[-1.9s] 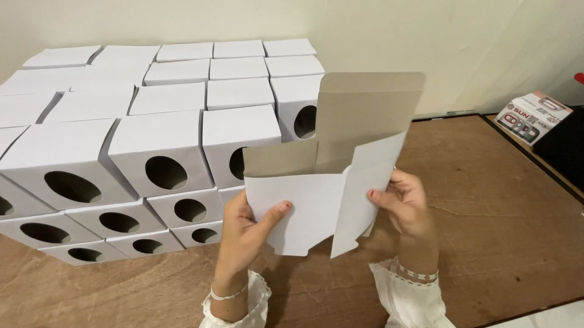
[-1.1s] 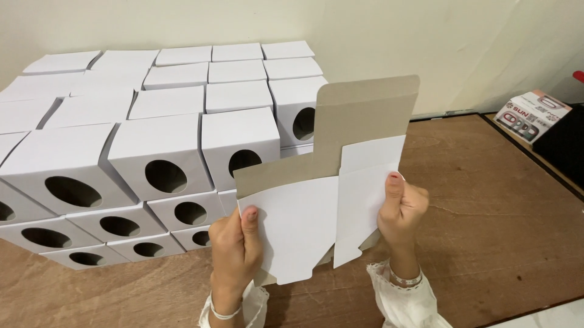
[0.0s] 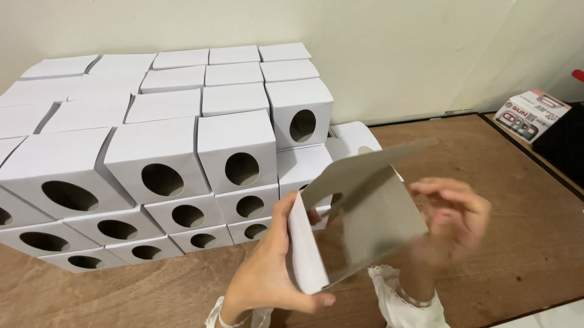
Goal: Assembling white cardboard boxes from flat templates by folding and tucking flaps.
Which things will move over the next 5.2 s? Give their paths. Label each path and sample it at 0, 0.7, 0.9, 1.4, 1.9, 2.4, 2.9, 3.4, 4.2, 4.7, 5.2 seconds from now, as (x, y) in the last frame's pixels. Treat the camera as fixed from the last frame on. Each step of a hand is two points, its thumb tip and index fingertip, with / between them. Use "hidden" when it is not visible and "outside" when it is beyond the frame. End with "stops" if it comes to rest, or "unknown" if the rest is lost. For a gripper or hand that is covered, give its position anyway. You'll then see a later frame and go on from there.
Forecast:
white cardboard box with round window: (351, 223) (332, 202) (336, 203) (334, 213) (332, 226) (330, 241) (339, 240) (354, 251) (324, 272) (338, 281) (338, 278)
left hand: (329, 301)/(309, 197) (346, 258)/(306, 194) (349, 257)/(318, 199) (343, 264)/(327, 206) (333, 281)/(300, 200) (304, 311)/(277, 188) (304, 314)/(285, 189) (326, 279)/(308, 190) (270, 220)/(251, 190) (318, 235)/(323, 228) (318, 234)/(321, 234)
right hand: (437, 207)/(441, 195) (340, 254)/(331, 234) (334, 237)/(342, 253) (337, 232)/(340, 241) (402, 250)/(386, 233) (426, 298)/(398, 240) (417, 318)/(396, 243) (447, 274)/(398, 256) (431, 315)/(397, 292) (353, 233)/(352, 224) (342, 240)/(330, 225)

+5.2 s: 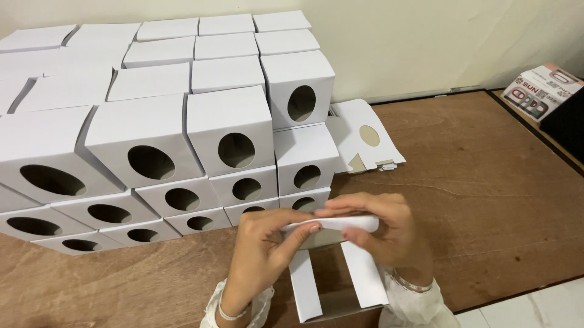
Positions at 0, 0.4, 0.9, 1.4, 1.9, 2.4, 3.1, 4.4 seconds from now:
white cardboard box with round window: (336, 269) (316, 275) (321, 273) (311, 248) (337, 269) (334, 192) (326, 209) (351, 179)
left hand: (316, 222)/(319, 222) (288, 211)/(298, 212) (313, 285)/(311, 225) (322, 282)/(315, 253) (311, 250)/(319, 229) (315, 283)/(264, 169) (342, 260)/(326, 184) (309, 217)/(281, 180)
right hand: (341, 229)/(329, 213) (349, 230)/(341, 213) (383, 267)/(353, 269) (332, 271)/(319, 234) (346, 226)/(336, 235) (386, 167)/(358, 159) (354, 222)/(353, 163) (390, 202)/(414, 144)

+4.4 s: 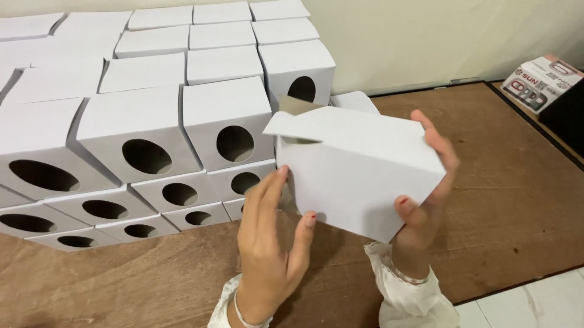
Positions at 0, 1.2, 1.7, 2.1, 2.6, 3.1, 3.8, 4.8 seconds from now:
white cardboard box with round window: (356, 173) (319, 193) (336, 164) (320, 187) (301, 187) (326, 177) (301, 168) (311, 179)
left hand: (313, 212)/(284, 174) (303, 255)/(311, 227) (302, 212)/(284, 191) (304, 232)/(304, 225) (276, 241)/(275, 240) (287, 234)/(263, 239) (259, 181)/(228, 155) (258, 209)/(272, 194)
right hand: (398, 197)/(422, 136) (388, 204)/(358, 162) (360, 218)/(394, 119) (361, 221)/(354, 124) (341, 249)/(352, 133) (375, 196)/(370, 119) (312, 230)/(363, 178) (326, 224)/(380, 173)

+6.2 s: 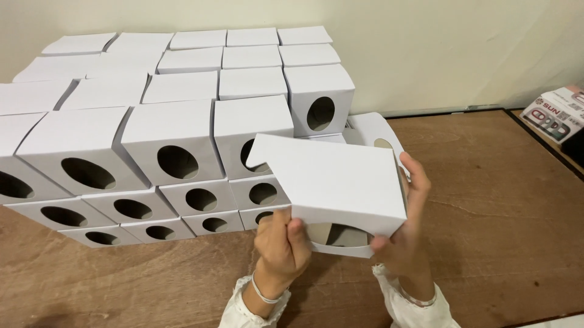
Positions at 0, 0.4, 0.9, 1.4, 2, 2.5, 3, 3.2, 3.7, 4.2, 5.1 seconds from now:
white cardboard box with round window: (338, 191) (371, 205) (340, 209) (331, 207) (321, 204) (327, 185) (344, 191) (348, 189) (379, 239) (349, 139) (327, 140)
left hand: (295, 224)/(299, 235) (315, 247)/(307, 234) (291, 222)/(291, 223) (311, 287)/(306, 250) (299, 211)/(280, 182) (296, 209)/(287, 179) (321, 223)/(294, 202) (318, 219)/(291, 191) (328, 264)/(329, 188) (302, 205)/(299, 163) (305, 217)/(298, 193)
right hand: (369, 223)/(404, 156) (414, 225)/(383, 150) (351, 261)/(362, 179) (353, 241)/(376, 171) (333, 246)/(348, 201) (333, 240)/(351, 196) (354, 215)/(404, 147) (356, 213)/(408, 148) (388, 217)/(417, 129) (303, 192)/(359, 163) (315, 207)/(310, 198)

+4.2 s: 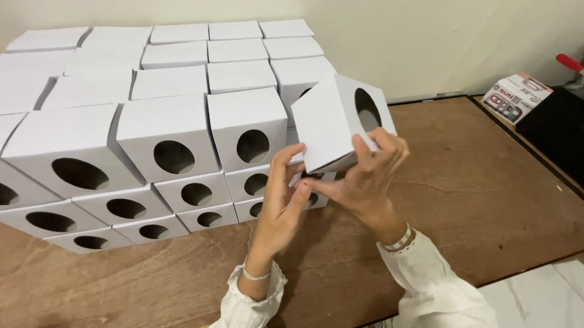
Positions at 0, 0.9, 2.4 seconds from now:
white cardboard box with round window: (342, 123) (319, 127) (319, 127)
left hand: (308, 183)/(300, 147) (304, 199)/(296, 177) (287, 234)/(276, 218)
right hand: (304, 175)/(355, 142) (311, 190)/(307, 182) (292, 243)/(292, 219)

